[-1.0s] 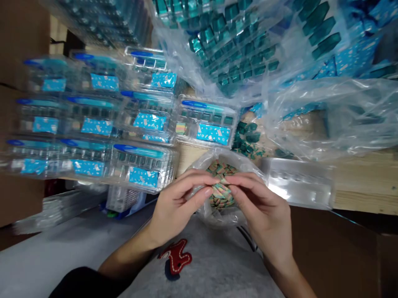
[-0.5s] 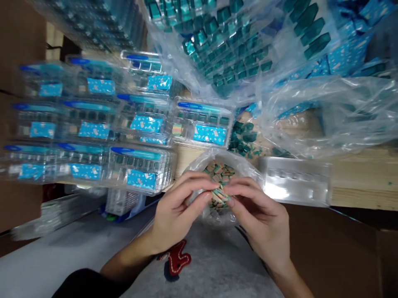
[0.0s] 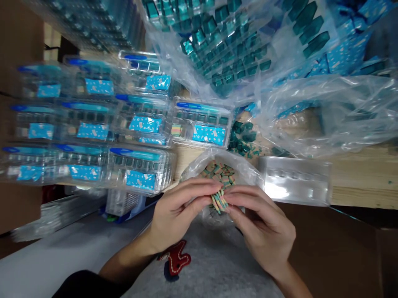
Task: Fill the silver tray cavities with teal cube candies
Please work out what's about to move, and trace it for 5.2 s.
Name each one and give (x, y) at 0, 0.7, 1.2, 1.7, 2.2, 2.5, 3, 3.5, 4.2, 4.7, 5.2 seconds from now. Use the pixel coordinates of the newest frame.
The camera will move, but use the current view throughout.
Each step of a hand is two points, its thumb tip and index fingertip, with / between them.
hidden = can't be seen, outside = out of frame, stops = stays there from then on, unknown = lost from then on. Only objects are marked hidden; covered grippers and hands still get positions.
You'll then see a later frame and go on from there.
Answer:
stack of small tan and teal pieces: (220, 201) (207, 194) (101, 174) (112, 174) (111, 177) stops
stack of small tan and teal pieces: hidden hidden hidden hidden hidden hidden hidden hidden (218, 189) (228, 191) (227, 194)
left hand: (212, 198)/(223, 189) (200, 196)/(211, 185) (96, 173)/(101, 175) (109, 171)/(109, 174) (152, 174)/(155, 174) (190, 182)/(194, 181) (187, 182)/(193, 182) (186, 182)/(191, 181) (207, 194)/(211, 181) (214, 196)/(225, 191) (225, 196)/(219, 188)
right hand: (222, 206)/(219, 200) (212, 200)/(201, 195) unknown

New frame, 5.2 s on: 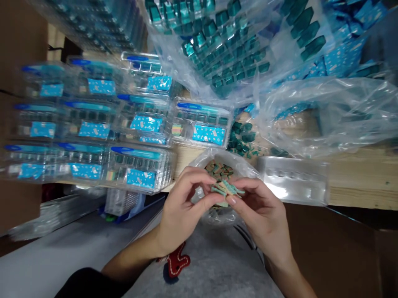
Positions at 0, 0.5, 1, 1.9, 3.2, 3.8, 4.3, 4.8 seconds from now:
stack of small tan and teal pieces: (226, 191) (229, 192) (227, 199) (227, 197) (220, 198) stops
left hand: (224, 193)/(218, 186) (219, 198)/(223, 197) (219, 197)/(228, 192) (217, 196)/(217, 193) (213, 192)/(223, 186) (210, 193)/(229, 180) (213, 198)/(234, 179) (214, 197)/(224, 190)
right hand: (225, 195)/(230, 186) (229, 191)/(232, 185) (227, 199)/(227, 190) (231, 200)/(234, 189) (227, 198)/(217, 190) (226, 203)/(213, 187) (228, 203)/(221, 186) (231, 199)/(221, 184)

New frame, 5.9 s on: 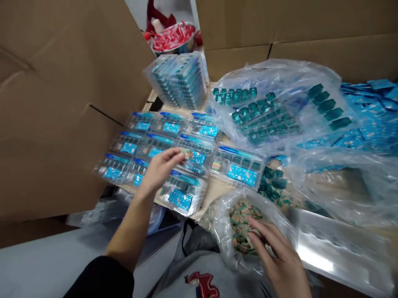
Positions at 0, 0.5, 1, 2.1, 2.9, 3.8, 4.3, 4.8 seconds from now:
stack of small tan and teal pieces: (187, 155) (186, 124) (187, 126) hidden (188, 129) stops
stack of small tan and teal pieces: hidden hidden hidden hidden (271, 234) (234, 200) (222, 197) (247, 216)
left hand: (187, 155)/(189, 158) (189, 122)/(185, 126) (188, 127)/(187, 126) (287, 225)/(284, 223) (260, 237)/(263, 233) (224, 204)/(226, 194) (218, 202)/(217, 195) (239, 217)/(239, 213)
right hand: (252, 234)/(245, 219) (250, 231)/(241, 220) (247, 230)/(236, 218) unknown

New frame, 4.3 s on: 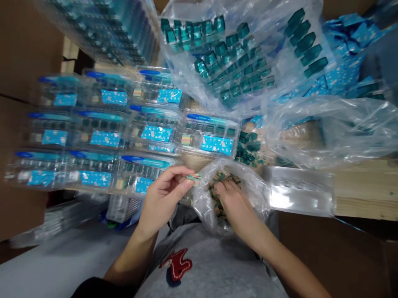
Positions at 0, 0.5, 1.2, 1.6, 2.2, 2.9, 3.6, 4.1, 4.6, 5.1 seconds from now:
stack of small tan and teal pieces: (194, 177) (224, 194) (199, 179) (218, 196) (220, 194) (130, 127) (131, 129) stops
left hand: (193, 181)/(191, 173) (219, 191)/(218, 188) (194, 180)/(193, 173) (212, 194)/(215, 191) (214, 196)/(223, 188) (127, 126)/(130, 132) (137, 132)/(140, 132) (182, 172)/(187, 173) (200, 187)/(207, 185) (223, 201)/(228, 195)
right hand: (221, 193)/(213, 192) (228, 202)/(226, 197) (214, 192)/(208, 192) (231, 194)/(231, 199) (224, 204)/(216, 193) (227, 197)/(223, 184) (219, 182)/(211, 173) (211, 185)/(207, 182) (229, 188)/(227, 186) (242, 193)/(251, 192)

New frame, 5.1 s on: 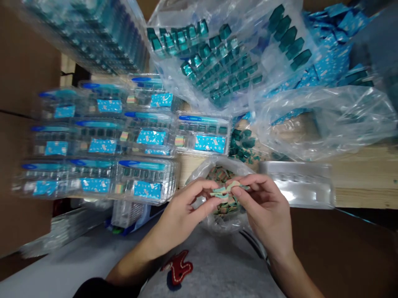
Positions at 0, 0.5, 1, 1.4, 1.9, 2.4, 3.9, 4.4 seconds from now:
left hand: (216, 198)/(220, 191) (215, 195)/(228, 189) (219, 198)/(224, 198) (216, 194)/(221, 195) (217, 195)/(223, 195) (215, 194)/(222, 192) (217, 195)/(219, 194) (219, 206)/(231, 188)
right hand: (233, 188)/(240, 186) (227, 197)/(230, 185) (221, 202)/(220, 192) (225, 200)/(224, 195) (226, 203)/(221, 193) (225, 202)/(217, 192) (231, 205)/(231, 210) (229, 202)/(224, 185)

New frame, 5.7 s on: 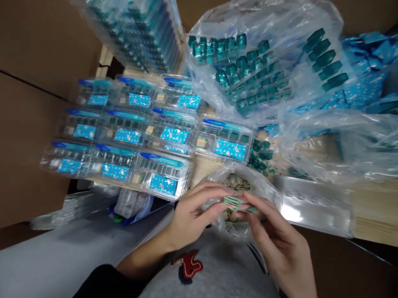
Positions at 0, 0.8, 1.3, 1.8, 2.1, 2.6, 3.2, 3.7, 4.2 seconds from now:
stack of small tan and teal pieces: (232, 202) (99, 88) hidden hidden hidden (136, 105) stops
single small tan and teal piece: (252, 210) (241, 195) (239, 196) (239, 197) (255, 201) (281, 207) (285, 208) (253, 203) hidden
bunch of small tan and teal pieces: hidden hidden hidden hidden hidden hidden hidden (243, 196) (247, 207)
left hand: (227, 204)/(235, 197) (112, 93)/(112, 97) unknown
right hand: (248, 215)/(243, 194) (242, 201)/(238, 191) (241, 200)/(235, 190) (241, 204)/(234, 191) (260, 205)/(258, 191) (282, 213)/(283, 200) (284, 215)/(286, 201) (250, 209)/(248, 196) (253, 205)/(255, 198)

